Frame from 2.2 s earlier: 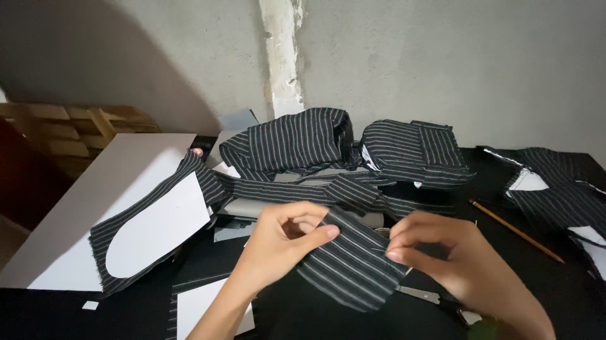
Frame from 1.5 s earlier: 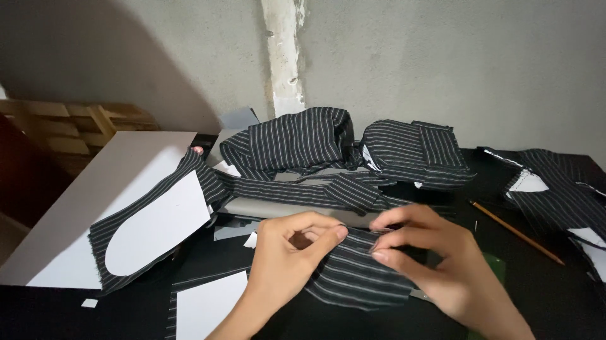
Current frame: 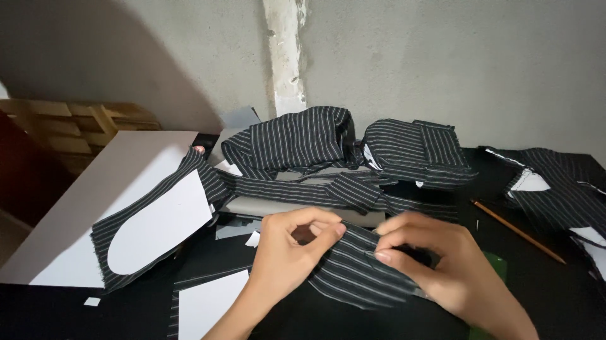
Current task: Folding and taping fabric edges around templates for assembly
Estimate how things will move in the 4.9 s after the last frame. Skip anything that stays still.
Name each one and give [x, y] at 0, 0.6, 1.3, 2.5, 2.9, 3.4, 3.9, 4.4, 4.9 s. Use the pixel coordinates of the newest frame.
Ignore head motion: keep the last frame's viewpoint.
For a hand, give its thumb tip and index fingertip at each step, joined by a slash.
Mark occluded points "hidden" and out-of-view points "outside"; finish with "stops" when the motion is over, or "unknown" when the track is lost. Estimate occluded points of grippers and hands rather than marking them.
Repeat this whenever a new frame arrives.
small pinstriped fabric square with white backing: [360, 267] [355, 266] [356, 276] [353, 257] [347, 258] [350, 253] [335, 250] [341, 219] [322, 225]
left hand: [343, 226]/[344, 228] [339, 226]/[338, 228] [342, 230]/[341, 236] [340, 226]/[344, 225] [355, 240]/[353, 209] [342, 229]/[342, 215] [336, 223]/[315, 183] [332, 235]/[289, 170] [335, 221]/[354, 212]
right hand: [380, 254]/[377, 263] [376, 238]/[386, 265] [374, 235]/[399, 266] [376, 229]/[379, 254] [375, 230]/[372, 257] [400, 233]/[388, 206] [361, 247]/[357, 250] [386, 223]/[379, 222] [363, 236]/[359, 236]

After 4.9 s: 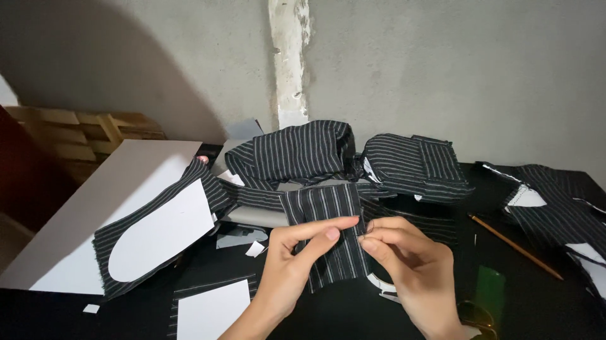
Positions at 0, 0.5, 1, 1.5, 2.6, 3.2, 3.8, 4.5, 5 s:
small pinstriped fabric square with white backing: [326, 232] [319, 230] [344, 247] [348, 249] [332, 244] [329, 243] [350, 255] [372, 270] [340, 238]
left hand: [339, 228]/[356, 220] [345, 234]/[349, 232] [367, 259]/[374, 257] [368, 262]/[377, 260] [353, 251]/[363, 250] [354, 250]/[363, 247] [344, 259]/[368, 246] [373, 274]/[380, 267] [345, 253]/[372, 248]
right hand: [365, 244]/[361, 244] [386, 232]/[378, 238] [389, 238]/[383, 222] [398, 224]/[379, 220] [392, 252]/[376, 249] [394, 252]/[373, 254] [391, 254]/[377, 259] [399, 260]/[385, 271] [393, 264]/[417, 306]

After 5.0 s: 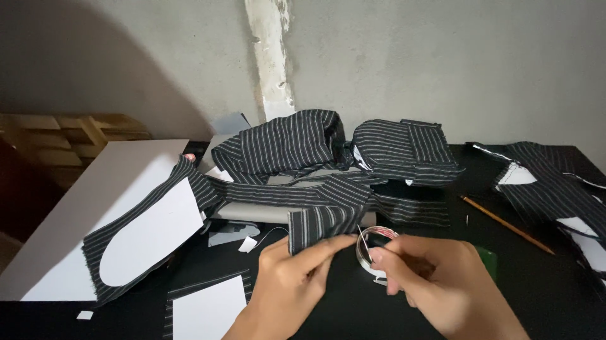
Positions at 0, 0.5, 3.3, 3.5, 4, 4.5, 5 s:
small pinstriped fabric square with white backing: [324, 231] [333, 244] [306, 240] [309, 236] [320, 256] [325, 272] [322, 278]
left hand: [330, 245]/[356, 239] [333, 257]/[364, 252] [335, 246]/[340, 239] [337, 245]/[342, 236] [308, 222]/[300, 199] [316, 227]/[320, 238] [321, 231]/[321, 232]
right hand: [379, 254]/[403, 294] [380, 244]/[393, 285] [567, 213]/[563, 209] [459, 187]/[447, 190] [348, 259]/[376, 275] [357, 271]/[380, 292] [338, 258]/[340, 268]

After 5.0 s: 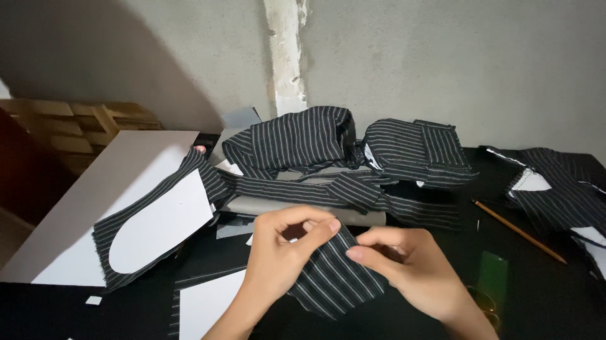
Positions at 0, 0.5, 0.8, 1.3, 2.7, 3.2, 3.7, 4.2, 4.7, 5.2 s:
small pinstriped fabric square with white backing: [336, 271] [319, 249] [326, 254] [320, 241] [312, 215] [316, 218] [324, 223] [335, 228] [318, 222] [325, 214]
left hand: [338, 223]/[337, 225] [311, 201]/[317, 204] [321, 208]/[325, 214] [316, 201]/[313, 186] [332, 209]/[326, 211] [335, 209]/[332, 212] [329, 206]/[325, 225] [325, 205]/[314, 236] [302, 198]/[286, 238] [342, 216]/[337, 219]
right hand: [352, 252]/[353, 262] [350, 243]/[352, 225] [346, 242]/[345, 243] [349, 241]/[346, 237] [346, 232]/[343, 228] [345, 235]/[343, 239] [352, 227]/[349, 229] [363, 222]/[368, 236] [350, 226]/[350, 222] [360, 218]/[354, 218]

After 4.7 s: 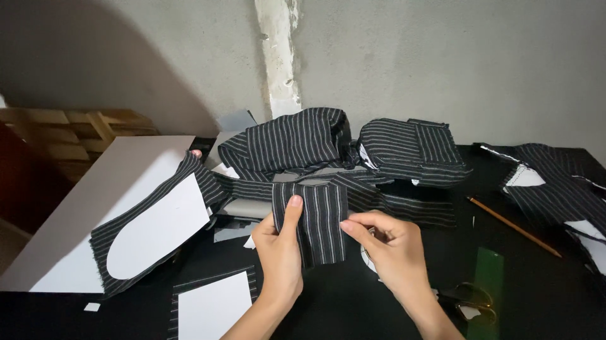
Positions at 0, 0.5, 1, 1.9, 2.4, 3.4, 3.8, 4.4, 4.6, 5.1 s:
small pinstriped fabric square with white backing: [312, 223] [320, 215] [337, 209] [342, 241] [330, 241] [355, 254] [340, 261] [338, 262] [340, 264] [343, 268]
left hand: [296, 200]/[281, 239] [336, 215]/[331, 219] [308, 197]/[297, 223] [334, 221]/[332, 217] [328, 217]/[316, 189] [341, 241]/[349, 230] [339, 232]/[344, 215] [336, 231]/[341, 235] [339, 232]/[343, 237] [344, 240]/[345, 240]
right hand: [344, 225]/[345, 222] [354, 217]/[349, 218] [366, 211]/[362, 210] [359, 232]/[357, 231] [349, 236]/[348, 240] [385, 220]/[375, 225] [367, 235]/[363, 233] [374, 232]/[374, 253] [363, 240]/[366, 256] [375, 238]/[383, 262]

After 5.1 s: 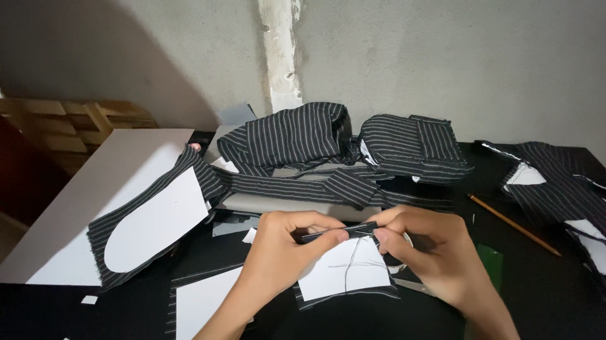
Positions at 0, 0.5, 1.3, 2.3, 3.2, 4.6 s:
small pinstriped fabric square with white backing: [344, 263] [344, 265] [343, 268] [345, 269] [345, 268] [338, 239]
left hand: [345, 234]/[346, 234] [345, 234]/[347, 236] [345, 237]/[347, 240] [346, 236]/[347, 241] [344, 236]/[347, 240] [346, 266]/[351, 266]
right hand: [377, 233]/[384, 257] [377, 233]/[379, 253] [377, 235]/[379, 261] [376, 236]/[381, 258] [378, 235]/[382, 260] [372, 273]/[392, 286]

